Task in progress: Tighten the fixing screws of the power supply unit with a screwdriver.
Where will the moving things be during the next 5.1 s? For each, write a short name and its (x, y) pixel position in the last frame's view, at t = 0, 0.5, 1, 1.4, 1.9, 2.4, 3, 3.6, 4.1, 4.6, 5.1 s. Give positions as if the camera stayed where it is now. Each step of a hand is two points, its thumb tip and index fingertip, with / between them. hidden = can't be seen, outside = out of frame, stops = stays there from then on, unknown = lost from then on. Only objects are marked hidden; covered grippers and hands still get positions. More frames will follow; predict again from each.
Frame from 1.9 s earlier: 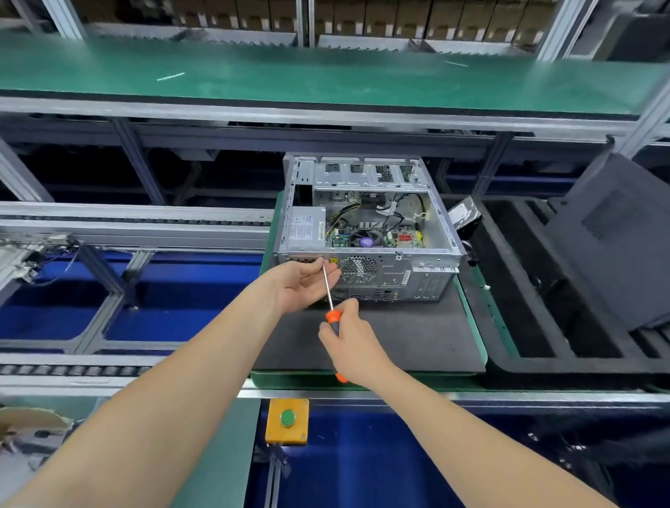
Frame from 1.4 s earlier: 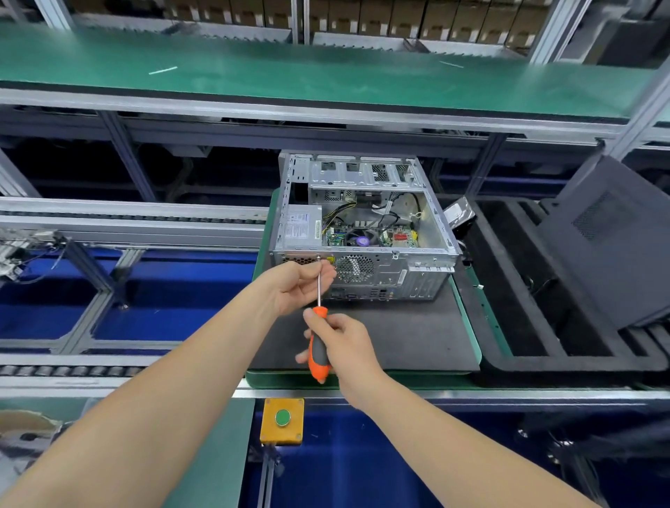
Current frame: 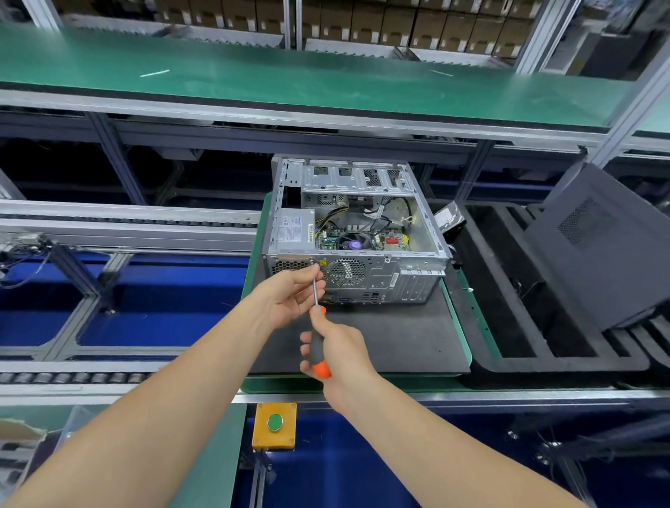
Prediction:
left hand: (321, 271)/(323, 274) (314, 265)/(324, 267) (318, 271)/(325, 270) (314, 274)/(323, 271) (295, 221)/(296, 255) (326, 230)/(309, 216) stops
right hand: (312, 306)/(303, 327) (324, 310)/(294, 329) (306, 300)/(302, 324) (322, 302)/(297, 324) (315, 304)/(310, 320) (301, 321)/(306, 329) (327, 303)/(301, 330) (325, 312)/(300, 334) (308, 303)/(320, 325) (314, 308)/(305, 328) (322, 311)/(296, 327)

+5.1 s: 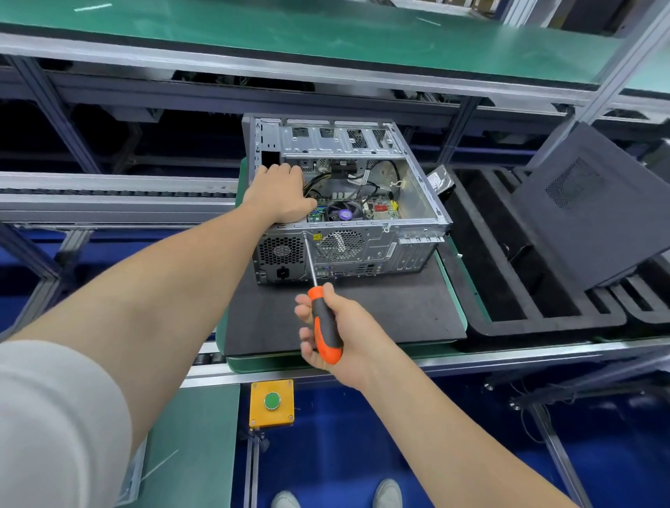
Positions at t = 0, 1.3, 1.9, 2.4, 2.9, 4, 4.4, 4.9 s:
orange and black screwdriver: (317, 300) (321, 293) (317, 295) (462, 286) (523, 262) (524, 260) (529, 241) (521, 205)
left hand: (313, 201)/(297, 184) (312, 201)/(306, 186) (310, 202)/(312, 190) (425, 195)/(437, 192) (476, 280)/(480, 284) (473, 288)/(472, 287) (507, 223)/(506, 225) (487, 154)/(483, 148)
right hand: (321, 286)/(294, 304) (304, 295)/(312, 308) (318, 289)/(293, 296) (461, 279)/(446, 289) (520, 259)/(517, 270) (522, 257)/(518, 269) (529, 235)/(517, 244) (520, 206)/(509, 213)

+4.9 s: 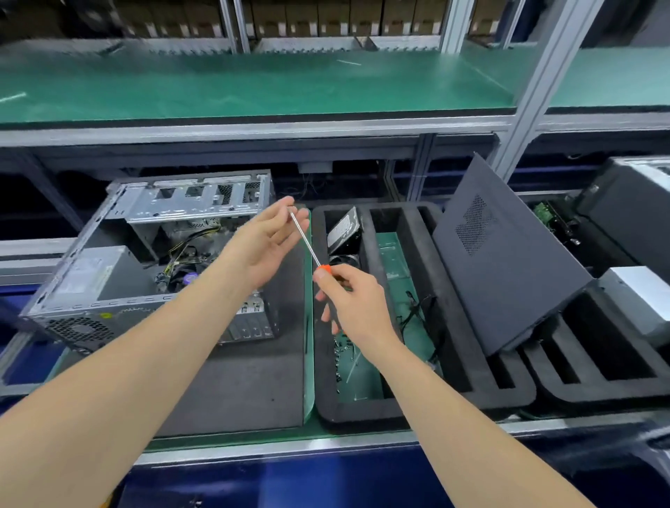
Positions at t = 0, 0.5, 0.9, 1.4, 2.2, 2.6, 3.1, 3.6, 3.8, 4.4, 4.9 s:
orange and black screwdriver: (325, 269) (221, 281) (114, 311) (75, 334) (23, 403) (10, 401) (1, 401) outside outside outside outside
left hand: (288, 211)/(293, 204) (170, 224)/(181, 213) (66, 244)/(86, 240) (47, 272)/(68, 269) (38, 336)/(57, 330) (35, 331)/(49, 330) (37, 331)/(50, 329) (39, 334)/(44, 340) outside/(7, 317) (110, 260)/(119, 246) (108, 260)/(120, 246)
right hand: (318, 271)/(314, 278) (213, 282)/(218, 299) (103, 316)/(118, 336) (61, 338)/(70, 354) (6, 404)/(4, 418) outside outside outside (17, 389)/outside outside (7, 396)/outside

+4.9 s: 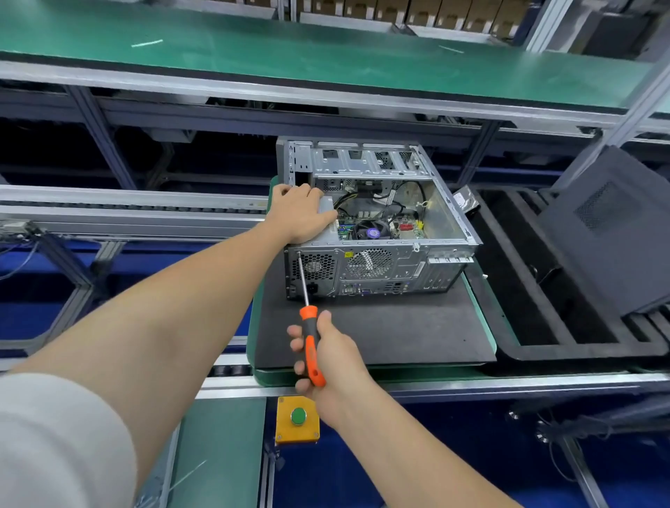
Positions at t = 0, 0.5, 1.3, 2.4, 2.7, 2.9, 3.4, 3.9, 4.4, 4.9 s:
orange and black screwdriver: (309, 318) (309, 314) (308, 313) (308, 315) (311, 313) (308, 316) (310, 311) (414, 312) (409, 309) (400, 310)
left hand: (334, 208)/(318, 199) (333, 209)/(318, 199) (333, 208)/(318, 198) (334, 208)/(320, 197) (333, 209)/(319, 198) (334, 208)/(319, 199) (334, 209)/(319, 199) (390, 235)/(398, 230) (423, 312)/(422, 298) (506, 319)/(506, 321)
right hand: (321, 311)/(285, 334) (312, 300)/(289, 331) (307, 301)/(302, 331) (308, 301)/(286, 328) (312, 301)/(296, 325) (309, 296)/(290, 324) (311, 294)/(281, 315) (417, 319)/(418, 304) (467, 294)/(461, 290) (539, 289)/(532, 285)

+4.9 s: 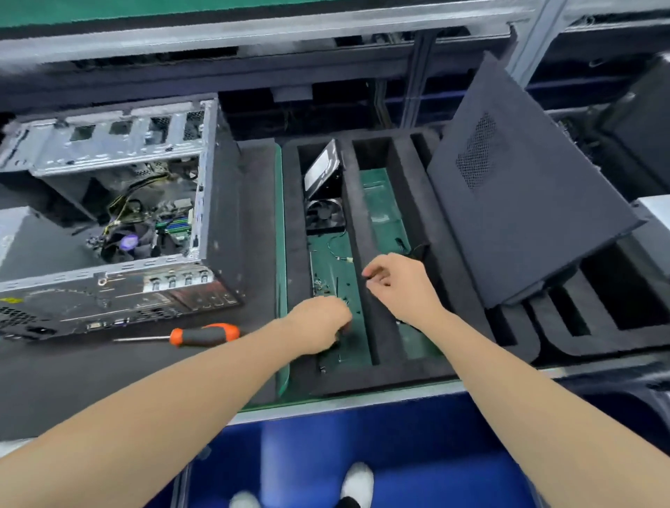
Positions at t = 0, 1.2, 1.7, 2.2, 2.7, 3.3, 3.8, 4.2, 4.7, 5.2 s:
orange and black screwdriver: (180, 336) (180, 336) (180, 336) (180, 336) (180, 336) (188, 330) (92, 396) (73, 420) (72, 423) (70, 405)
left hand: (330, 326)/(337, 328) (289, 255)/(311, 247) (294, 259)/(311, 253) (321, 266)/(325, 263) (301, 289)/(299, 287) (121, 367)/(123, 357) (21, 356)/(27, 357) (22, 363)/(33, 363) (55, 359)/(54, 367) (78, 353)/(89, 344)
right hand: (374, 284)/(366, 278) (332, 358)/(335, 353) (327, 296)/(325, 304) (324, 273)/(318, 273) (316, 289)/(310, 288) (187, 349)/(201, 318) (71, 427)/(81, 419) (48, 450)/(58, 450) (37, 452)/(49, 454) (39, 429)/(41, 436)

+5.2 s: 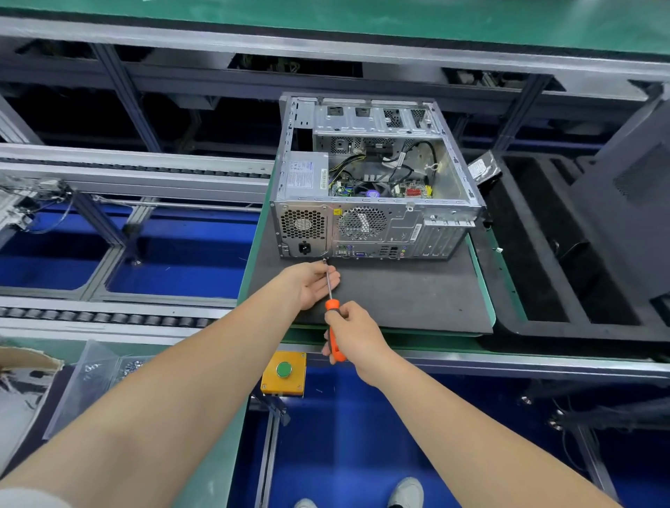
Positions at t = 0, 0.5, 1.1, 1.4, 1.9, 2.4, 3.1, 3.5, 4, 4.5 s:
orange and black screwdriver: (332, 307) (330, 303) (331, 307) (336, 306) (331, 306) (332, 306) (328, 333) (330, 357) (321, 357) (328, 355)
open metal computer case: (375, 178) (375, 178) (375, 178) (375, 178) (375, 178) (375, 178) (374, 193) (376, 205) stops
left hand: (329, 272)/(333, 268) (328, 268)/(326, 268) (324, 276)/(323, 269) (330, 270)/(323, 283) (334, 280)/(323, 286) (378, 229)/(362, 216) (385, 242)/(351, 223) (384, 259)/(349, 241) (375, 239)/(377, 223) (323, 333)/(337, 337)
right hand: (329, 315)/(330, 320) (327, 303)/(333, 312) (322, 321)/(339, 314) (355, 316)/(344, 324) (349, 321)/(332, 335) (336, 320)/(332, 331) (316, 353)/(328, 353) (336, 371)/(323, 379) (327, 363)/(301, 377) (340, 359)/(314, 374)

